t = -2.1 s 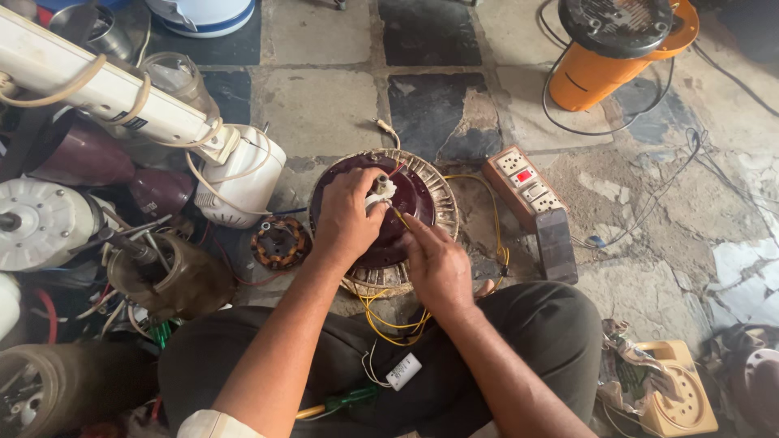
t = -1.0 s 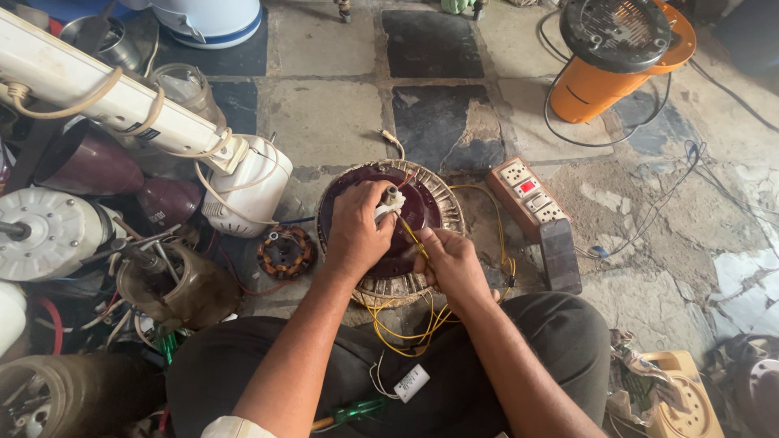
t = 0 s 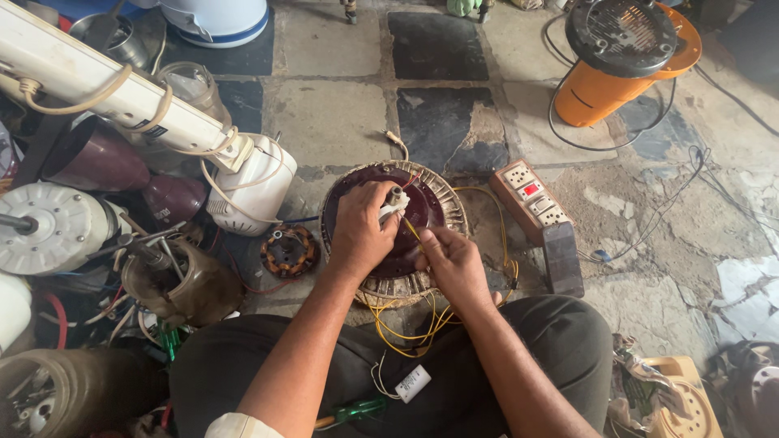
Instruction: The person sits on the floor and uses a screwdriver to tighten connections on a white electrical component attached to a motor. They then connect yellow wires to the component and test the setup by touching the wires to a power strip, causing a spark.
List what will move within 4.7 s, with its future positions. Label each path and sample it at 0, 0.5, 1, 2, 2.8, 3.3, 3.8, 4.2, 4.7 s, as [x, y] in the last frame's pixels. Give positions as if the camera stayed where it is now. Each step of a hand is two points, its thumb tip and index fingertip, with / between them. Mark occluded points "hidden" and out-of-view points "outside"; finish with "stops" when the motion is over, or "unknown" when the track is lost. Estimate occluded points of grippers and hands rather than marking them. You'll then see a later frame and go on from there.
yellow tester screwdriver: [415, 234] [416, 235] [417, 233] hidden hidden hidden [450, 243] stops
left hand: [397, 215]/[392, 185] [396, 217]/[393, 187] [393, 214]/[389, 186] [393, 213]/[372, 174] [395, 239]/[400, 211] [395, 205]/[384, 196] [396, 193]/[395, 190] [415, 198]/[388, 187] [366, 195]/[352, 207]
right hand: [422, 238]/[419, 239] [413, 245]/[419, 224] [419, 228]/[408, 224] [442, 251]/[442, 245] unknown

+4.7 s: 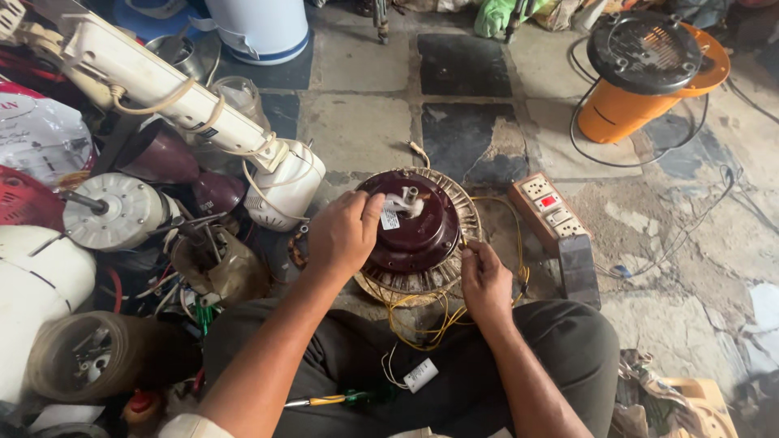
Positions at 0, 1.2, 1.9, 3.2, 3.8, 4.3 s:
yellow tester screwdriver: [465, 243] hidden [462, 283] [474, 211] [468, 207] [465, 209]
white capacitor with wire leads: [421, 375] [421, 365] [431, 299] [436, 200] [430, 197] [426, 197]
left hand: [382, 198]/[370, 209] [409, 208]/[402, 191] [404, 227]/[409, 189] [423, 187]/[423, 184] stops
right hand: [466, 252]/[467, 247] [418, 345]/[416, 326] [445, 308]/[447, 289] [448, 207]/[454, 199] [437, 207]/[446, 197] [433, 209]/[441, 204]

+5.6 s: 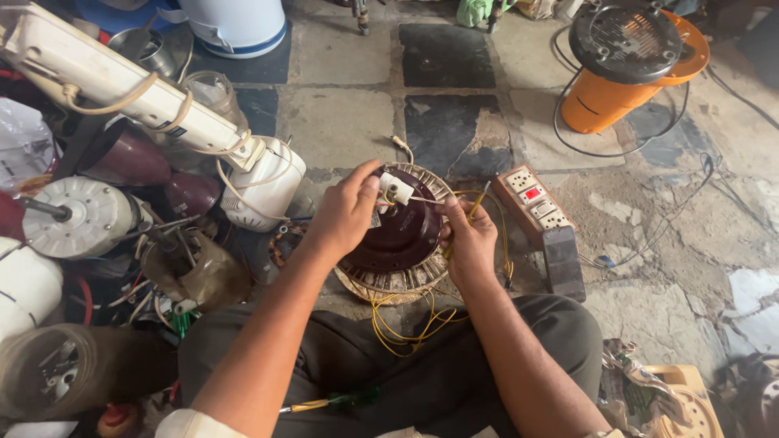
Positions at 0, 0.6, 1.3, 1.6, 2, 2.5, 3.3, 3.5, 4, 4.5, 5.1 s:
yellow tester screwdriver: [475, 207] [451, 214] [451, 215] [449, 178] [423, 138] [437, 205] [449, 208] [451, 206] [454, 211] [451, 229] hidden
white capacitor with wire leads: [396, 189] [380, 188] [375, 189] [385, 181] [389, 179] [385, 178] [383, 177] [383, 176] hidden hidden hidden
left hand: [377, 180]/[379, 164] [371, 216]/[370, 203] [376, 213]/[374, 204] [367, 199]/[368, 158] [365, 193]/[380, 164] [361, 199]/[372, 163] [406, 204]/[405, 196] [412, 208]/[413, 198] [415, 205]/[424, 189] [421, 209]/[420, 204] [416, 207]/[419, 200]
right hand: [452, 202]/[453, 205] [425, 212]/[426, 216] [425, 213]/[421, 215] [430, 181]/[426, 179] [414, 143]/[423, 139] [424, 211]/[428, 205] [422, 212]/[423, 212] [423, 211]/[423, 210] [424, 215]/[427, 215] [433, 211]/[432, 216] [435, 217]/[435, 204]

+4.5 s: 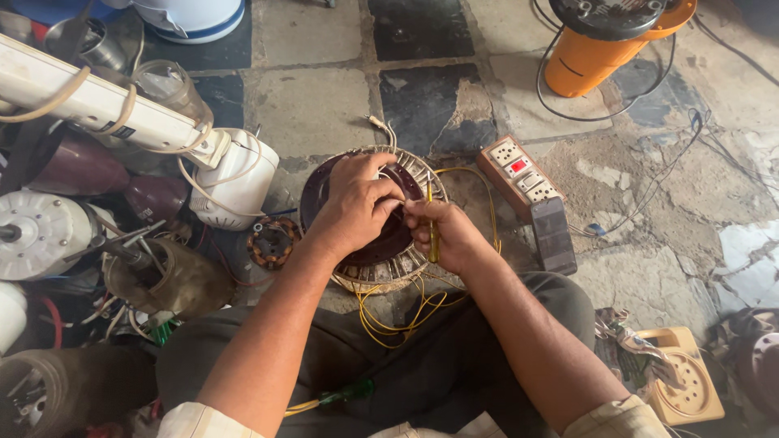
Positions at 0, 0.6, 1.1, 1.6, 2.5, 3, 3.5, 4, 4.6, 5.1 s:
yellow tester screwdriver: [432, 223] hidden hidden [432, 220] [436, 214] [426, 195] [435, 193] [444, 190] [447, 160] [449, 189]
left hand: [398, 205]/[397, 200] [393, 203]/[396, 196] [392, 205]/[394, 198] [395, 202]/[394, 199] [396, 198]/[393, 194] [390, 201]/[391, 195] [391, 202]/[391, 196] [392, 196]/[389, 191] [382, 170]/[376, 168] [372, 171]/[373, 165]
right hand: [413, 205]/[412, 210] [413, 212]/[412, 199] [412, 205]/[420, 194] [412, 209]/[409, 203] [414, 204]/[412, 194] [406, 200]/[415, 201] [409, 210]/[411, 200] [425, 186]/[417, 190] [419, 165]/[422, 167] [428, 200]/[427, 184]

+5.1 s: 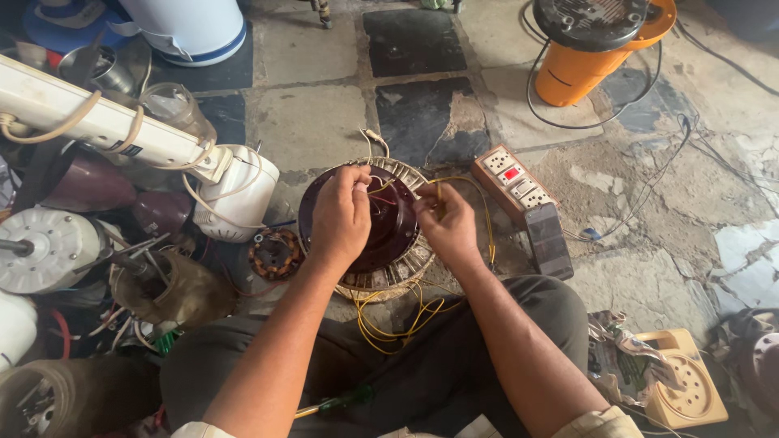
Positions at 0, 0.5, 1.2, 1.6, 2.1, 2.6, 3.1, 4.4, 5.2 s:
yellow tester screwdriver: [439, 198] [420, 204] [419, 210] [420, 187] [423, 158] [410, 199] [405, 201] hidden hidden
left hand: [362, 183]/[364, 176] [377, 207]/[375, 193] [382, 198]/[379, 180] [373, 196]/[373, 176] [372, 193]/[373, 181] [375, 197]/[375, 187] [379, 202]/[378, 195] [375, 206]/[381, 196] [373, 207]/[379, 195]
right hand: [420, 209]/[418, 194] [395, 209]/[399, 209] [395, 217]/[398, 220] [406, 142]/[406, 137] [395, 170]/[401, 172] [386, 202]/[392, 199] [390, 198]/[391, 191] [394, 203]/[394, 193] [396, 203]/[401, 188]

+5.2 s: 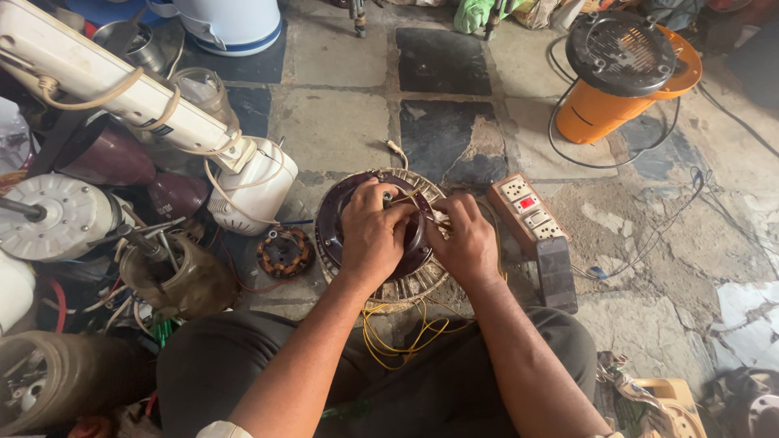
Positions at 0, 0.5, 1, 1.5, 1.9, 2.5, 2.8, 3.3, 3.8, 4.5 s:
right hand: [430, 219]/[438, 206] [428, 221]/[428, 213] [430, 213]/[436, 201] [428, 209]/[431, 215] [432, 220]/[435, 205] [432, 211]/[434, 205] [427, 219]/[429, 208] [432, 228]/[433, 214] [434, 213]/[433, 225] [428, 212]/[431, 218]

